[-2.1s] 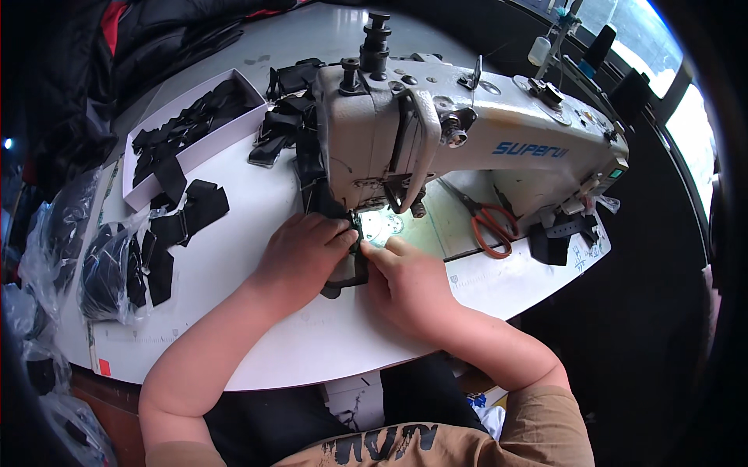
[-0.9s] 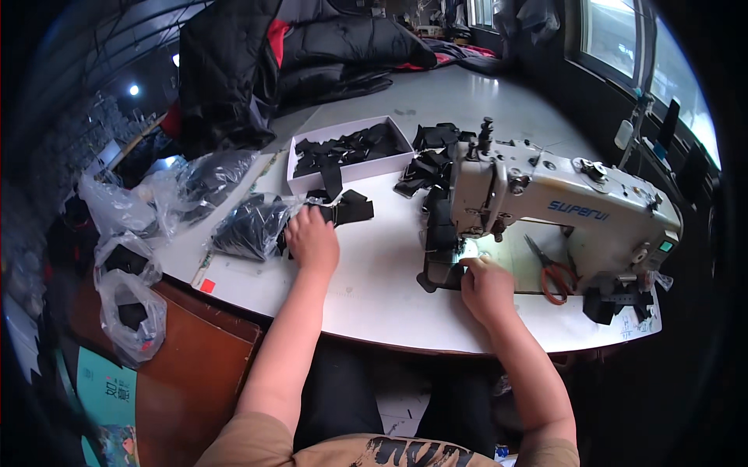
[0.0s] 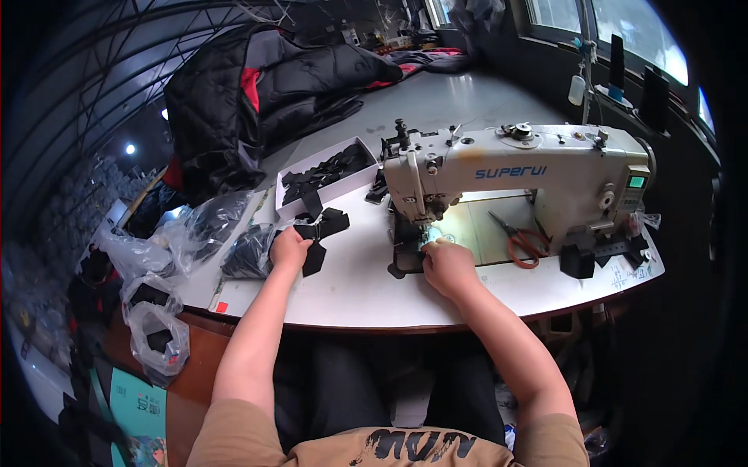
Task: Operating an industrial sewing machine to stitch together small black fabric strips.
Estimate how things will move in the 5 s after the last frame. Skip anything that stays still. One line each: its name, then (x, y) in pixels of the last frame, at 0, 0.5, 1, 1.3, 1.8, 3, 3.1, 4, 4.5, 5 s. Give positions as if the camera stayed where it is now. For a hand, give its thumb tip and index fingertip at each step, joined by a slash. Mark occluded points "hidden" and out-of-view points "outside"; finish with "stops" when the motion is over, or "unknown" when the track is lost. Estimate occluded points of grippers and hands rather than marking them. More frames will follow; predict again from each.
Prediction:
black fabric strip with metal buckle: (408, 246) (406, 229) stops
black fabric strip with metal buckle: (312, 253) (398, 268) (391, 263) (391, 261) (420, 254) (411, 266) (411, 266) (417, 253) stops
left hand: (309, 244)/(298, 244) (378, 253)/(367, 256) (371, 255)/(367, 254) (370, 253)/(373, 247) (400, 240)/(406, 241) (401, 248)/(400, 254) (403, 248)/(401, 252) (418, 269)/(423, 256) (414, 268)/(424, 256) (409, 269)/(423, 254)
right hand: (428, 257)/(429, 256) (397, 288)/(404, 266) (408, 262)/(411, 256) (412, 253)/(408, 242) (418, 236)/(408, 239) (415, 252)/(417, 252) (416, 253)/(419, 253) (437, 257)/(443, 259) (440, 257)/(447, 261) (433, 267)/(436, 255)

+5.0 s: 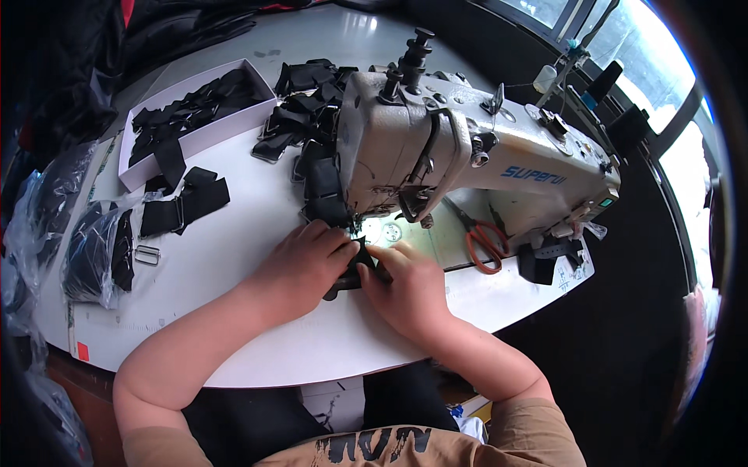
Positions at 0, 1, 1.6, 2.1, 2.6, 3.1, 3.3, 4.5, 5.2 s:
black fabric strip with metal buckle: (360, 256) (354, 249) (353, 237) (342, 229) (327, 218) (330, 218) (330, 217) hidden (332, 211)
black fabric strip with metal buckle: (185, 208) (185, 208) (185, 208) (185, 208) (193, 204) (216, 212) (210, 204) (333, 255) (337, 274)
left hand: (329, 270)/(348, 247) (329, 258)/(350, 238) (325, 256)/(343, 242) (321, 236)/(334, 225) (185, 211)/(180, 190) (212, 199)/(204, 197) (208, 195)/(206, 185) (316, 256)/(325, 232) (326, 271)/(332, 268)
right hand: (366, 269)/(370, 250) (361, 275)/(359, 255) (367, 274)/(360, 243) (372, 262)/(364, 247) (368, 253)/(361, 244) (364, 254)/(355, 244) (364, 255)/(355, 245) (345, 262)/(356, 262) (344, 262)/(350, 250)

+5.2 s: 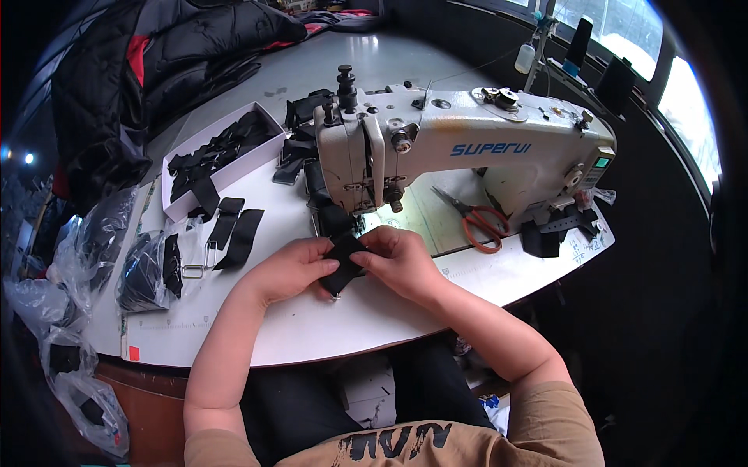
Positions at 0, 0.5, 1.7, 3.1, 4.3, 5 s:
black fabric strip with metal buckle: (341, 264) (353, 256) (362, 259) (346, 236) (340, 225) (340, 222)
left hand: (339, 267)/(346, 265) (346, 255)/(335, 252) (355, 269)/(360, 248) (326, 247)/(337, 234) (212, 237)/(210, 238) (232, 268)/(225, 255)
right hand: (352, 257)/(359, 248) (365, 257)/(379, 257) (374, 264)/(372, 253) (375, 261)/(363, 237) (378, 252)/(366, 241) (374, 252)/(363, 237)

